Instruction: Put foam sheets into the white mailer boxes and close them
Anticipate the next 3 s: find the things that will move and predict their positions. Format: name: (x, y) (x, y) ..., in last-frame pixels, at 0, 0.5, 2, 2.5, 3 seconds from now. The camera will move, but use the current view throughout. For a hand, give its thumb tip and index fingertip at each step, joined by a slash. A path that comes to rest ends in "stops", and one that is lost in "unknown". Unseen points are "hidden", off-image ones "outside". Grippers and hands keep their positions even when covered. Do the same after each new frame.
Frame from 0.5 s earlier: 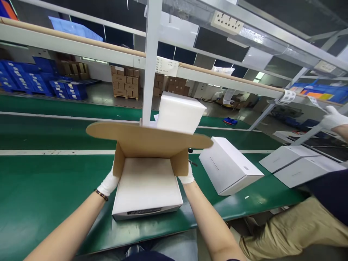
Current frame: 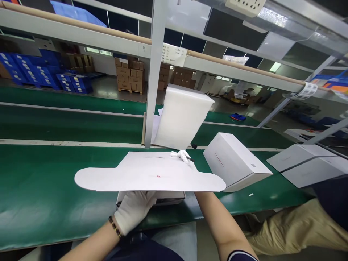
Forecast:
white mailer box: (152, 176) (149, 190) (144, 166) (145, 160) (145, 160)
black pen: (185, 176) (172, 197) (166, 183) (167, 187) (185, 159)

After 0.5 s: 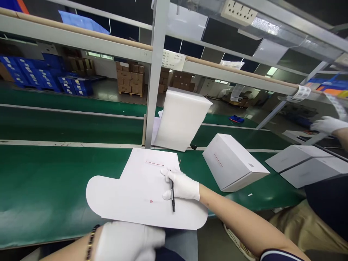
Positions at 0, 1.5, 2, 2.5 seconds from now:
white mailer box: (150, 187) (145, 164) (146, 160) (146, 158)
black pen: (172, 194) (166, 181) (167, 186) (185, 157)
right hand: (164, 193)/(163, 179) (164, 177)/(170, 178) (165, 177)/(168, 171) (177, 151)/(184, 160)

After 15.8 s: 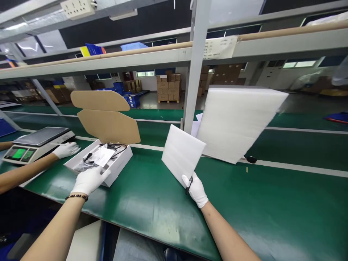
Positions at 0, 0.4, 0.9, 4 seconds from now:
white mailer box: (102, 154) (114, 165) (156, 175) (160, 191)
white foam sheet: (182, 154) (166, 158) (166, 179) hidden
black pen: (189, 185) (190, 199) (200, 221) (191, 191)
left hand: (110, 168)/(103, 174) (137, 181)/(131, 188) (125, 202)/(133, 174) (156, 209)/(162, 193)
right hand: (183, 174)/(184, 173) (183, 190)/(183, 189) (199, 206)/(183, 196) (182, 194)/(185, 180)

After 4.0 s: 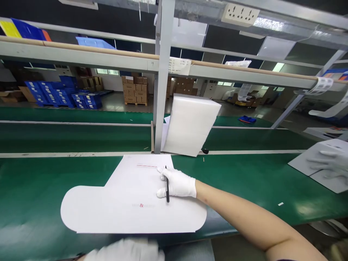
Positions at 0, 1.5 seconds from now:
white mailer box: (139, 194) (152, 175)
black pen: (167, 186) (184, 188)
left hand: (136, 213)/(141, 196) (130, 181)/(129, 178)
right hand: (160, 191)/(161, 177) (178, 188)/(183, 188)

